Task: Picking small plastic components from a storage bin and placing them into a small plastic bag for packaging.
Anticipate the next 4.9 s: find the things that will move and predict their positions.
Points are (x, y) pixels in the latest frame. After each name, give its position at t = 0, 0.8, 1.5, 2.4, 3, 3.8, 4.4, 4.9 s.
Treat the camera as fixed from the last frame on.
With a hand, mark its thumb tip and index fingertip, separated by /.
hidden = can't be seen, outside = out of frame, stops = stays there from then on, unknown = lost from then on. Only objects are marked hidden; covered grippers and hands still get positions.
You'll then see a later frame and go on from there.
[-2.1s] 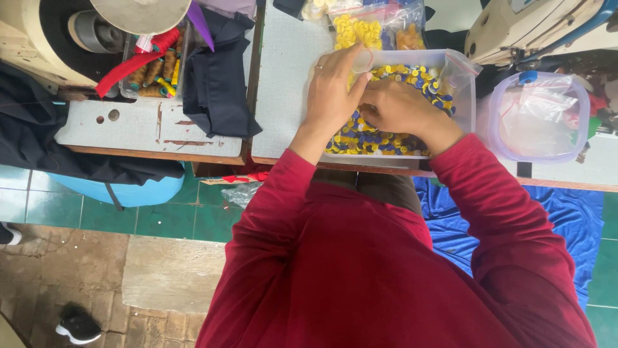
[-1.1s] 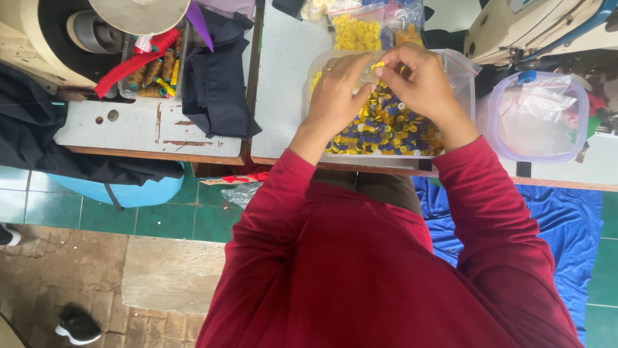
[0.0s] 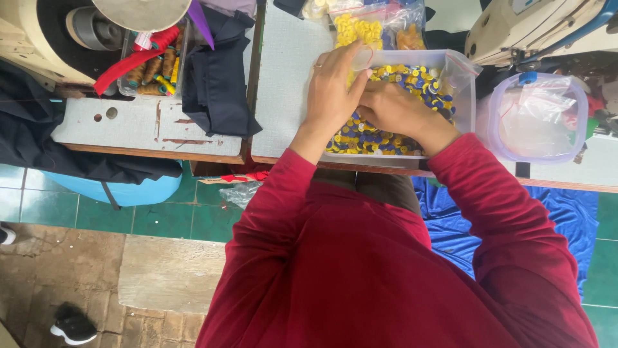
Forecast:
small clear zip bag: (359, 63) (366, 73) (359, 64) (361, 63) (362, 65) (362, 66) (369, 74) (359, 65)
left hand: (366, 70)/(360, 42) (372, 83)/(373, 55) (369, 72)/(361, 45) (368, 71)/(363, 44) (370, 73)/(364, 46) (372, 74)/(364, 46) (375, 87)/(374, 58) (369, 72)/(361, 46)
right hand: (360, 107)/(351, 105) (381, 60)/(384, 62) (386, 144)/(378, 141) (399, 71)/(390, 66) (407, 75)/(393, 65) (394, 92)/(391, 84) (392, 64)/(391, 65) (383, 110)/(376, 109)

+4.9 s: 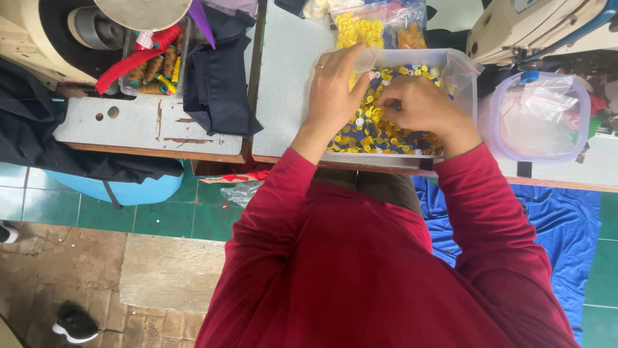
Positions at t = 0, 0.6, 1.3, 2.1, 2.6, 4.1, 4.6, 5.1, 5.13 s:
yellow button: hidden hidden hidden hidden hidden hidden (370, 99) (394, 61) (394, 61)
left hand: (371, 72)/(363, 45) (370, 73)/(364, 46) (371, 72)/(364, 44) (372, 75)/(365, 46) (373, 73)/(366, 46) (371, 67)/(362, 39) (371, 69)/(363, 42) (374, 81)/(374, 52) (375, 82)/(375, 53)
right hand: (385, 109)/(378, 109) (388, 96)/(382, 99) (379, 102)/(375, 104) (383, 119)/(376, 119) (378, 116)/(376, 121) (363, 112)/(354, 104) (373, 99)/(364, 98) (390, 64)/(387, 64) (389, 65)/(386, 64)

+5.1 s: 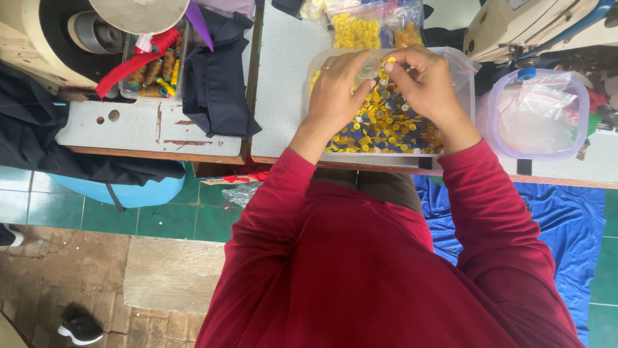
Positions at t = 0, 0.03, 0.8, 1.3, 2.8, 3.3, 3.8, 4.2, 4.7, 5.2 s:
small clear zip bag: (366, 71) (366, 71) (355, 59) (357, 61) (359, 62) (365, 69) (366, 77) (360, 63) stops
left hand: (371, 81)/(370, 52) (371, 81)/(370, 53) (363, 68)/(354, 41) (364, 69)/(357, 42) (366, 72)/(358, 44) (371, 80)/(368, 51) (373, 87)/(374, 62) (366, 74)/(359, 45) stops
right hand: (386, 63)/(383, 64) (385, 65)/(382, 64) (385, 76)/(378, 76) (375, 102)/(363, 99) (386, 110)/(380, 106) (392, 75)/(384, 74) (387, 71)/(379, 67) (406, 73)/(394, 68) (381, 97)/(377, 92) (384, 92)/(383, 92)

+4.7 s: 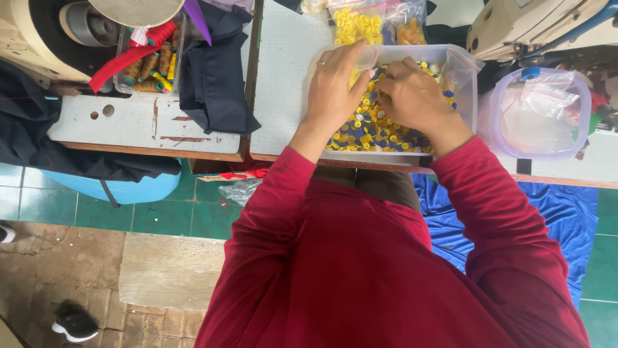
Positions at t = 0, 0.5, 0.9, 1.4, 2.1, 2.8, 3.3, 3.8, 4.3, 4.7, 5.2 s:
small clear zip bag: (363, 60) (366, 61) (372, 73) (360, 56) (359, 57) (361, 58) (362, 59) (363, 60) (374, 75) (365, 62) (363, 61)
left hand: (369, 71)/(364, 42) (371, 72)/(366, 43) (375, 83)/(376, 56) (366, 65)/(359, 36) (367, 66)/(360, 39) (369, 67)/(362, 41) (369, 70)/(362, 41) (370, 72)/(364, 43) (377, 87)/(378, 59) (371, 73)/(364, 43) (369, 71)/(364, 42)
right hand: (382, 95)/(379, 89) (385, 90)/(385, 89) (395, 64)/(395, 66) (373, 117)/(355, 111) (373, 140)/(371, 127) (388, 105)/(387, 105) (397, 89)/(391, 89) (394, 94)/(401, 90) (398, 68)/(395, 68) (400, 78)/(391, 79) (371, 108)/(368, 105)

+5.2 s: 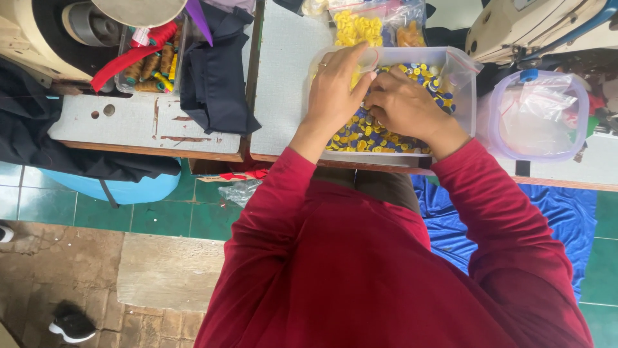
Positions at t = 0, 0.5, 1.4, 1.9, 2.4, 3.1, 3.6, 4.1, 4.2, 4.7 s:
small clear zip bag: (365, 63) (366, 62) (368, 64) (372, 74) (363, 60) (364, 61) (364, 62) (369, 68) (373, 74) (367, 63)
left hand: (371, 73)/(366, 44) (372, 73)/(367, 44) (372, 76)/(368, 47) (377, 85)/(377, 58) (371, 69)/(364, 42) (371, 70)/(365, 43) (371, 71)/(365, 43) (374, 80)/(372, 50) (378, 85)/(378, 57) (372, 75)/(368, 46)
right hand: (372, 110)/(369, 107) (378, 101)/(374, 103) (391, 90)/(385, 95) (395, 70)/(391, 69) (370, 146)/(366, 129) (379, 112)/(375, 114) (371, 116)/(376, 121) (396, 68)/(397, 68) (393, 70)/(396, 70) (390, 85)/(384, 90)

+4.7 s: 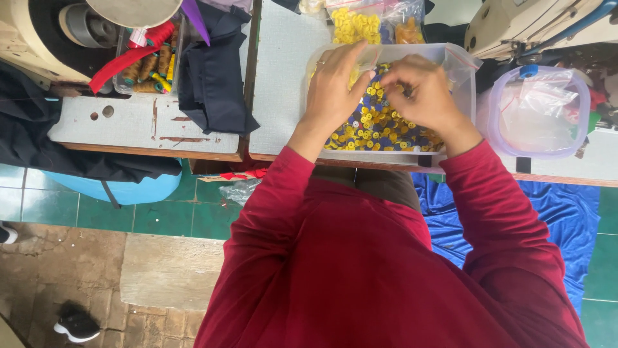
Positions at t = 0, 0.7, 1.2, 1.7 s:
yellow button: hidden hidden (380, 87) (395, 69)
right hand: (388, 83)/(382, 87) (368, 119)/(368, 121) (382, 90)/(385, 87) (392, 72)/(398, 70)

